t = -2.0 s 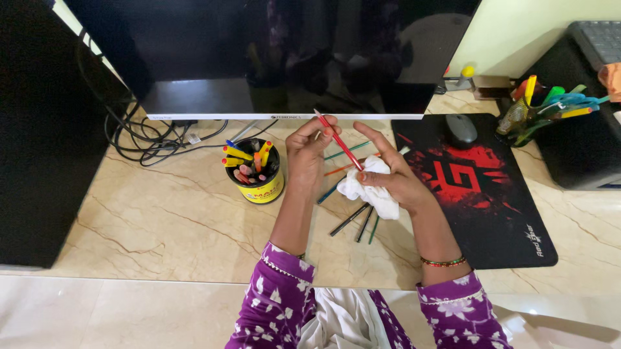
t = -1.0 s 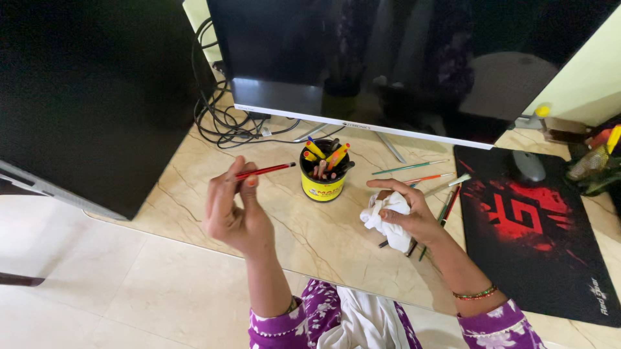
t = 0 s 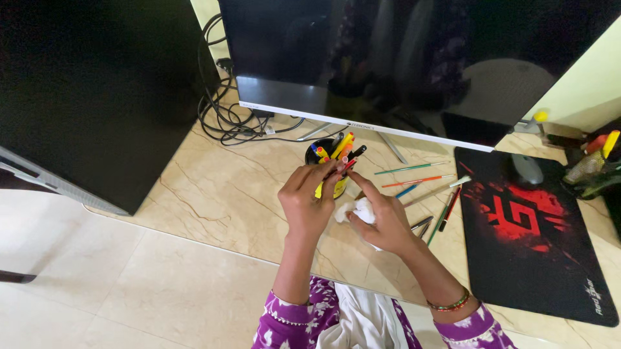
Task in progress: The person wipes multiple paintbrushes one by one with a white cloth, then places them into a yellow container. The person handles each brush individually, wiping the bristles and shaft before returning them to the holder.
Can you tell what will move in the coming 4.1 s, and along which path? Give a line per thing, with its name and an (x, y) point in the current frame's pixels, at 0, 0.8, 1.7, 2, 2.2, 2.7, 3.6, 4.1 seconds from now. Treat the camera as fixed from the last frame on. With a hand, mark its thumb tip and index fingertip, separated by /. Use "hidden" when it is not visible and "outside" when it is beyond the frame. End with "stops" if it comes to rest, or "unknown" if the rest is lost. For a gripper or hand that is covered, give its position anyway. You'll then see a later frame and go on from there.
white cloth: (359, 213) (393, 227) (557, 277) (553, 276) (546, 273) (545, 275) (539, 274) (467, 222)
yellow pen holder: (328, 173) (366, 177) (554, 225) (547, 224) (544, 224) (550, 226) (537, 224) (537, 224)
red pencil: (345, 168) (605, 242) stops
red pencil: (450, 207) (450, 207) (450, 207) (450, 207) (450, 207) (450, 207) (402, 199) (395, 193)
left hand: (334, 173)/(332, 160) (376, 196)/(352, 163) (525, 244)/(535, 206) (513, 240)/(524, 206) (508, 241)/(520, 207) (508, 243)/(520, 208) (418, 215)/(426, 186) (402, 211)/(404, 191)
right hand: (349, 216)/(351, 170) (380, 223)/(397, 183) (551, 261)/(595, 242) (548, 260)/(571, 258) (540, 259)/(560, 258) (538, 260)/(556, 257) (532, 261)/(549, 257) (461, 220)/(472, 206)

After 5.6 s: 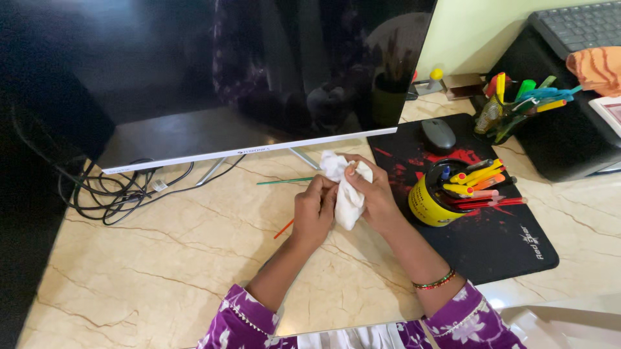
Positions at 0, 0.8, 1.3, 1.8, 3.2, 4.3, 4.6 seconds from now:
white cloth: (345, 188) (357, 189) (347, 192) (327, 216) (340, 221) (333, 218) (341, 222)
red pencil: (345, 174) (367, 164) (348, 166) (310, 183) (306, 182) (294, 184) (272, 173)
left hand: (337, 184)/(338, 191) (346, 205)/(335, 185) (327, 189)/(316, 166) (302, 174)/(302, 162) (303, 176)/(302, 168) (275, 168)/(278, 165) (245, 159)/(251, 156)
right hand: (348, 168)/(341, 158) (352, 173)/(364, 136) (339, 183)/(356, 142) (316, 210)/(324, 163) (321, 215)/(329, 190) (318, 215)/(329, 191) (328, 224)/(331, 197)

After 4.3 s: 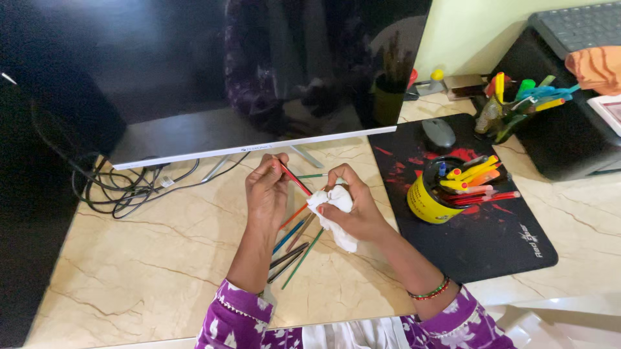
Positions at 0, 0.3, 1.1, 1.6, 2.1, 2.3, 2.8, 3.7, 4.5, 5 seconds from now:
white cloth: (333, 213) (340, 216) (436, 247) (454, 250) (453, 250) (453, 252) (416, 245) (361, 168) (382, 163) (337, 199)
red pencil: (296, 180) (276, 170) (457, 192) (482, 192) (491, 188) (491, 188) (491, 188) hidden hidden hidden
wide paintbrush with tan handle: (300, 233) (300, 233) (300, 233) (300, 233) (300, 233) (300, 233) (300, 233) (324, 194) (343, 185) (322, 171)
left hand: (278, 164)/(281, 162) (249, 156)/(255, 152) (445, 203)/(470, 192) (477, 195)/(491, 183) (474, 198)/(489, 183) (472, 205)/(487, 182) (330, 172)/(330, 162) (317, 204)/(311, 204) (335, 196)/(334, 196) (318, 180)/(319, 175)
right hand: (319, 210)/(329, 187) (328, 218)/(331, 192) (417, 243)/(465, 196) (436, 246)/(476, 197) (437, 247)/(475, 198) (436, 248)/(475, 201) (403, 242)/(407, 211) (351, 158)/(355, 143) (381, 141)/(386, 137) (326, 180)/(323, 168)

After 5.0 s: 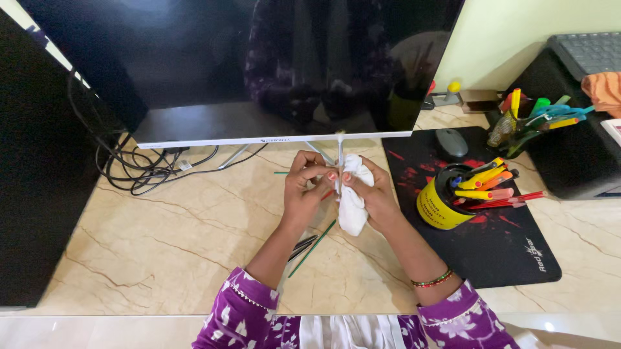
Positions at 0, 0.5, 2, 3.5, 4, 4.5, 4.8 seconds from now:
white cloth: (353, 196) (347, 213) (348, 205) (348, 232) (348, 223) (347, 234) (341, 234)
wide paintbrush with tan handle: (341, 167) (317, 169) (307, 181) (315, 178) (301, 172) (314, 179) (302, 170)
left hand: (336, 176)/(337, 171) (312, 165)/(314, 166) (294, 163)/(295, 163) (309, 166)/(310, 161) (284, 154)/(287, 146) (303, 162)/(308, 157) (299, 162)/(312, 161)
right hand: (344, 176)/(342, 165) (328, 203)/(327, 191) (362, 164)/(336, 185) (331, 200)/(329, 214) (329, 205)/(333, 203) (328, 207)/(327, 219) (320, 209)/(320, 218)

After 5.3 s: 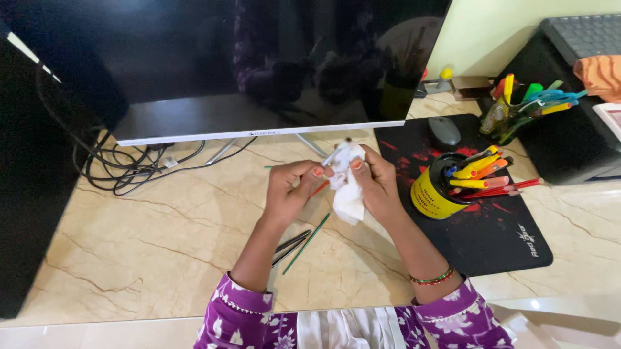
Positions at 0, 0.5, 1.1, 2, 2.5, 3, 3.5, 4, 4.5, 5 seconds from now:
white cloth: (346, 181) (355, 191) (375, 182) (364, 202) (364, 202) (364, 202) (364, 202) (342, 201) (362, 185) (346, 158)
wide paintbrush with tan handle: (326, 163) (340, 175) (321, 164) (449, 198) (554, 202) (503, 194) (497, 198) stops
blue paintbrush: hidden hidden hidden (294, 226) (294, 226) (294, 226) (294, 226) (297, 217) (308, 181) (338, 152)
left hand: (320, 169)/(326, 172) (342, 180)/(339, 181) (321, 166)/(324, 170) (436, 209)/(441, 189) (499, 209)/(541, 197) (467, 209)/(496, 191) (384, 213)/(395, 192) (288, 227)/(286, 225) (297, 190)/(299, 188) (335, 155)/(337, 149)
right hand: (354, 163)/(339, 159) (361, 164)/(347, 166) (379, 147)/(369, 157) (454, 203)/(466, 194) (564, 198)/(578, 203) (505, 195)/(520, 187) (418, 236)/(432, 221) (339, 211)/(332, 195) (362, 171)/(359, 163) (347, 139)/(338, 132)

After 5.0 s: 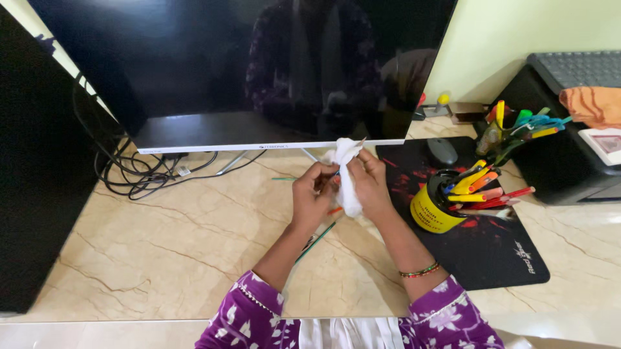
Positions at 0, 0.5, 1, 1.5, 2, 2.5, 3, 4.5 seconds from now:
white cloth: (346, 174) (341, 189) (328, 209) (330, 217) (329, 222) (335, 219) (326, 225) (334, 223)
blue paintbrush: (339, 169) (345, 168) (322, 183) (315, 181) (303, 180) (326, 186) (298, 184) (323, 187)
left hand: (336, 171)/(338, 165) (338, 193)/(329, 186) (323, 171)/(323, 170) (307, 168)/(318, 170) (287, 161)/(294, 161) (327, 183)/(332, 182) (282, 163)/(282, 160) (324, 184)/(329, 179)
right hand: (347, 157)/(339, 150) (341, 174)/(334, 168) (325, 199)/(326, 193) (327, 200)/(318, 205) (321, 203)/(311, 208) (333, 192)/(321, 200) (321, 209)/(312, 215) (329, 191)/(320, 203)

